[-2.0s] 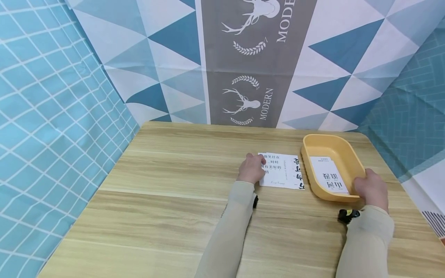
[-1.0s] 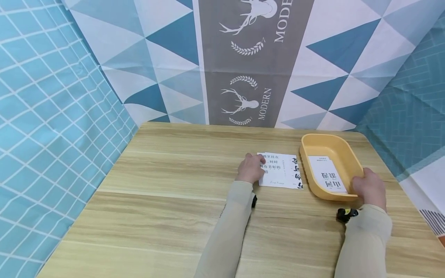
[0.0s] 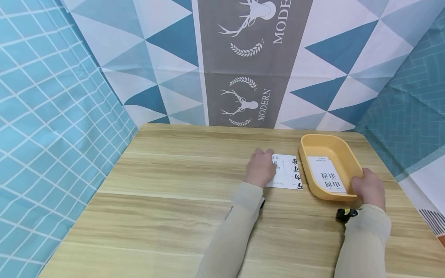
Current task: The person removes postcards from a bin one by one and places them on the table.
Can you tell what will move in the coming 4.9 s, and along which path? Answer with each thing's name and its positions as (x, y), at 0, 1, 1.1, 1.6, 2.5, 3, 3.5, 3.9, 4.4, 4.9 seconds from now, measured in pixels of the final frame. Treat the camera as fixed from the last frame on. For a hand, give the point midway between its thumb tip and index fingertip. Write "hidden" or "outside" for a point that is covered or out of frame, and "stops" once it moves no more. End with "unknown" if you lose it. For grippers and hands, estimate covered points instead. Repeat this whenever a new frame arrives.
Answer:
white postcard with large black Chinese characters: (326, 175) (327, 171) (328, 170) (328, 171) (328, 170) (328, 170) (332, 167) (332, 164) (322, 150) (268, 144)
left hand: (273, 159) (336, 186) (335, 187) (327, 186) (330, 188) (335, 177) (339, 178) (336, 174) (314, 154) (261, 149)

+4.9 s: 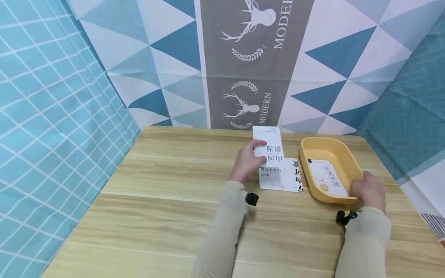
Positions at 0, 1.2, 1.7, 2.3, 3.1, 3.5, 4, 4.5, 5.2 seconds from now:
white postcard with large black Chinese characters: (268, 147) (267, 164) (266, 165) (264, 168) (265, 170) stops
left hand: (262, 152) (255, 162) (249, 155) (247, 157) (250, 157) (250, 158) (249, 162) (249, 165) (249, 166)

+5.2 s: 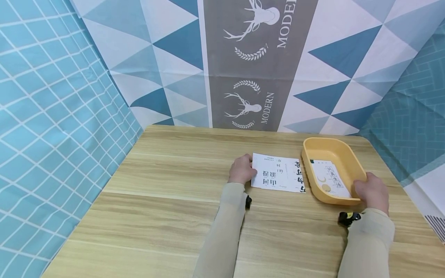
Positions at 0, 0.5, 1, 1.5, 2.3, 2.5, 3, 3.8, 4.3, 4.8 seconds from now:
left hand: (250, 166) (250, 166) (250, 166) (251, 165) (252, 166) (252, 166) (253, 166) (262, 156) (344, 193) (342, 192)

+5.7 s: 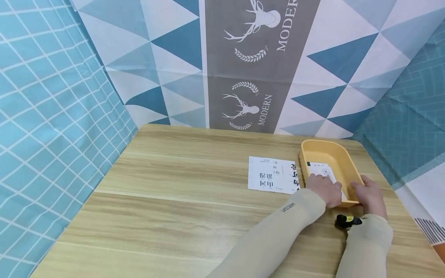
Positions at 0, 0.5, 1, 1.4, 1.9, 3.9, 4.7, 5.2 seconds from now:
white postcard with yellow moons: (324, 172) (327, 174) (326, 173) (326, 173) (332, 176) (339, 165) (267, 160) (254, 166)
left hand: (337, 193) (334, 197) (338, 196) (337, 198) (335, 194) (327, 159) (256, 155) (243, 165)

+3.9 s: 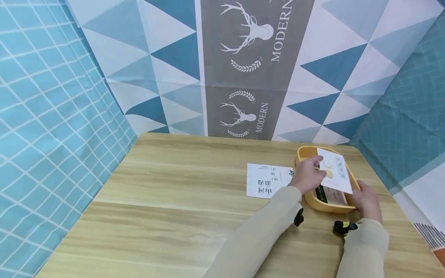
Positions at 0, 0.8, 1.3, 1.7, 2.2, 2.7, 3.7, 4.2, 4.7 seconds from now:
white postcard with yellow moons: (334, 170) (264, 166) (251, 172) (251, 176) stops
left hand: (323, 164) (253, 161) (241, 171) (241, 174) (239, 176) stops

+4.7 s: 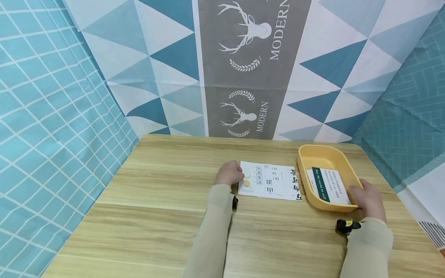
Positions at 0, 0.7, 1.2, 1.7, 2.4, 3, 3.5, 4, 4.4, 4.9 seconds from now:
left hand: (237, 176) (238, 178) (238, 177) (293, 171) (333, 196) (329, 195) (329, 195) (326, 196) (330, 197) (327, 192)

